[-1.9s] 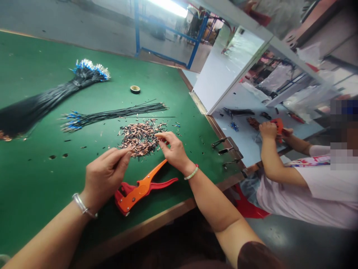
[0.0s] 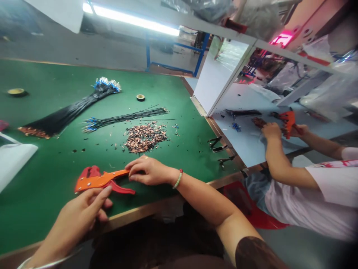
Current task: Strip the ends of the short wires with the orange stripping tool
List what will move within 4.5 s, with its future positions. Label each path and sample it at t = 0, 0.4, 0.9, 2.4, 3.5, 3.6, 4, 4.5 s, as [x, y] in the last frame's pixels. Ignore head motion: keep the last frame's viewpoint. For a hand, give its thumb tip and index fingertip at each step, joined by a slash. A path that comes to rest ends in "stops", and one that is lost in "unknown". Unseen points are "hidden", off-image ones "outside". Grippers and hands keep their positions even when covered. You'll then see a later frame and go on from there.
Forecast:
orange wire stripping tool: [102, 180] [118, 179] [127, 164] [127, 148] stops
short black wire: hidden hidden [158, 139] [154, 135] [150, 137] [150, 137] [151, 136] [151, 134]
left hand: [113, 191]/[110, 197] [127, 195]/[120, 197] [126, 178]/[129, 167] [134, 162]/[138, 157] [138, 159]/[137, 158] [138, 159]/[137, 157] [139, 160]/[137, 157] [139, 157]/[134, 161]
right hand: [128, 180]/[130, 182] [124, 185]/[125, 185] [156, 139]/[154, 141] [154, 137]/[151, 134] [153, 138]/[149, 136] [153, 138]/[149, 136] [153, 138]/[150, 136] [154, 136]/[149, 133]

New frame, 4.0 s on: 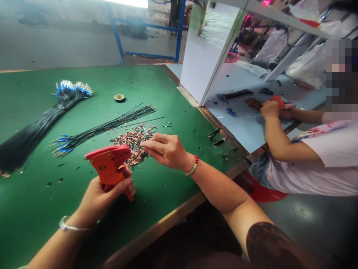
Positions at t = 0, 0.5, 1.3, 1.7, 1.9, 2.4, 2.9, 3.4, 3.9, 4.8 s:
orange wire stripping tool: [111, 169] [111, 169] [111, 167] [119, 167] [117, 165] [139, 180] [136, 184] [136, 184] [136, 184] [134, 181]
short black wire: [141, 146] [141, 144] [141, 144] [148, 138] [152, 138] [148, 136] [131, 157] [135, 154] [153, 133] [156, 132]
left hand: [133, 179]/[130, 175] [131, 177]/[126, 181] [130, 178]/[129, 178] [126, 174]/[134, 171] [124, 167]/[127, 165] [135, 178]/[131, 175] [118, 170]/[121, 166] [121, 171]/[124, 169] [116, 165]/[116, 168] [136, 190]/[125, 192]
right hand: [144, 149]/[139, 146] [145, 147]/[138, 143] [145, 147]/[138, 142] [150, 141]/[148, 141] [155, 138]/[155, 140] [151, 139]/[147, 137] [138, 158]/[132, 157] [139, 154]/[136, 154] [157, 134]/[152, 132] [157, 134]/[153, 132]

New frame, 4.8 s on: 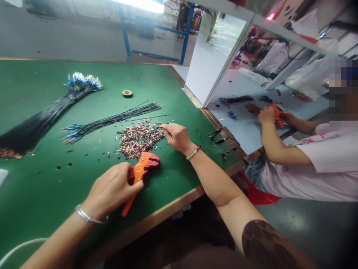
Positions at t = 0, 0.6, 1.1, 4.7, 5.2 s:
orange wire stripping tool: [139, 170] [135, 156] [137, 158] [114, 149] [118, 149]
short black wire: [161, 127] hidden hidden [142, 156] [145, 149]
left hand: [140, 179]/[130, 180] [136, 167]/[128, 157] [139, 174]/[145, 169] [132, 163]/[125, 169] unknown
right hand: [162, 129]/[158, 127] [145, 149]/[146, 151] [156, 141]/[155, 145] [138, 160]/[148, 171] [145, 147]/[148, 159]

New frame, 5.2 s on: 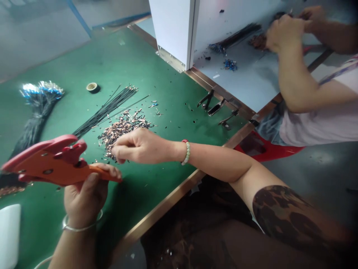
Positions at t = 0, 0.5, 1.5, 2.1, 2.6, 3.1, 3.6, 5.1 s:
orange wire stripping tool: [87, 162] [91, 161] [99, 161] [98, 161] [98, 161] [97, 162] [97, 162] [100, 158]
short black wire: [112, 155] [118, 119] [132, 135] [130, 134] [128, 132] [126, 133] [126, 133] [119, 132]
right hand: [112, 152]/[122, 164] [128, 120]/[117, 120] [123, 135]/[127, 138] [124, 136]/[126, 137] [124, 134]/[124, 135] [124, 134]/[123, 134] stops

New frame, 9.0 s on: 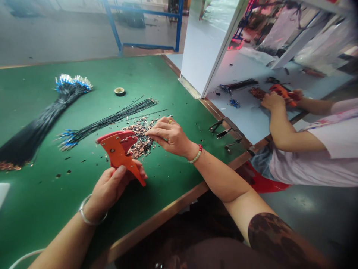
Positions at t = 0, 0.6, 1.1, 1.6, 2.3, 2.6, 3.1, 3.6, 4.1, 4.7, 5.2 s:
left hand: [127, 165]/[138, 165] [126, 163]/[135, 170] [123, 162]/[132, 174] [118, 164]/[141, 157] [121, 159]/[139, 160] [114, 160]/[137, 161] [113, 163]/[138, 165] [116, 165]/[135, 169] [119, 162]/[130, 167] [119, 165]/[134, 161] unknown

